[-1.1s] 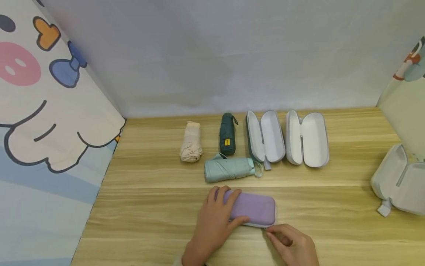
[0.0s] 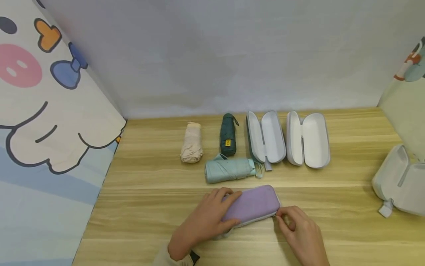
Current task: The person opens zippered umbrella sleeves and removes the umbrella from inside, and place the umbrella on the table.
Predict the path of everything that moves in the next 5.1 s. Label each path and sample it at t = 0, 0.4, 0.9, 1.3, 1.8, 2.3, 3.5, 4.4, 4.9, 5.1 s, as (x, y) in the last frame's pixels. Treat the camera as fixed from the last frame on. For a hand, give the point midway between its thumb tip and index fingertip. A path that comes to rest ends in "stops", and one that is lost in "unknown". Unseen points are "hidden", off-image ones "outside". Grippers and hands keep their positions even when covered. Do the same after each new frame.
purple zippered umbrella case: (250, 207) (250, 207) (251, 206) (251, 206) (251, 206) (251, 207) (252, 205) (268, 214) stops
left hand: (237, 201) (237, 202) (237, 202) (237, 202) (237, 201) (237, 201) (240, 204) (247, 219) (244, 216) (246, 215)
right hand: (271, 212) (270, 214) (262, 218) (258, 219) (248, 222) (244, 222) (266, 194) (260, 198) (260, 208) (263, 205)

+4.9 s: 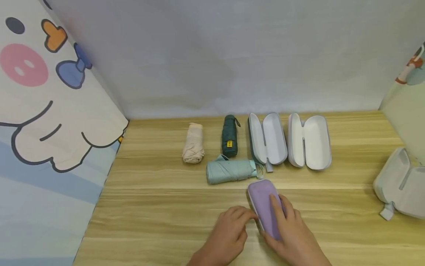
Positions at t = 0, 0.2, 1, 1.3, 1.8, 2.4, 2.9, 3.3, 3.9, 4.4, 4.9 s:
purple zippered umbrella case: (269, 214) (270, 213) (281, 212) (281, 212) (280, 212) (279, 213) (279, 212) (278, 213) (277, 212) (277, 211) (283, 211)
purple folded umbrella: hidden hidden (271, 215) (270, 214) (268, 213) (266, 212) (266, 212) (265, 209) (264, 207) (241, 195) (206, 177)
left hand: (245, 216) (247, 216) (257, 209) (261, 205) (270, 206) (269, 202) (272, 200) (272, 198) (272, 198) (250, 185) (216, 169)
right hand: (261, 209) (264, 206) (290, 198) (292, 201) (290, 203) (289, 204) (290, 203) (290, 205) (287, 205) (288, 204) (293, 204)

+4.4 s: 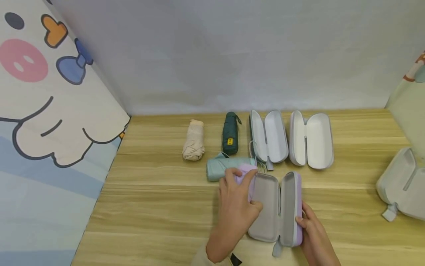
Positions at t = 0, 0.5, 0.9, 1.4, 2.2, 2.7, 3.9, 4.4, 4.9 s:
purple zippered umbrella case: (276, 210) (283, 210) (285, 211) (286, 213) (288, 213) (291, 212) (354, 186) hidden hidden
purple folded umbrella: (240, 193) (205, 174) (181, 161) (169, 153) (160, 153) (161, 150) stops
left hand: (249, 184) (215, 167) (194, 153) (181, 143) (171, 143) (171, 143) (164, 156) stops
right hand: (288, 203) (293, 203) (295, 204) (297, 205) (301, 205) (305, 201) (376, 179) unknown

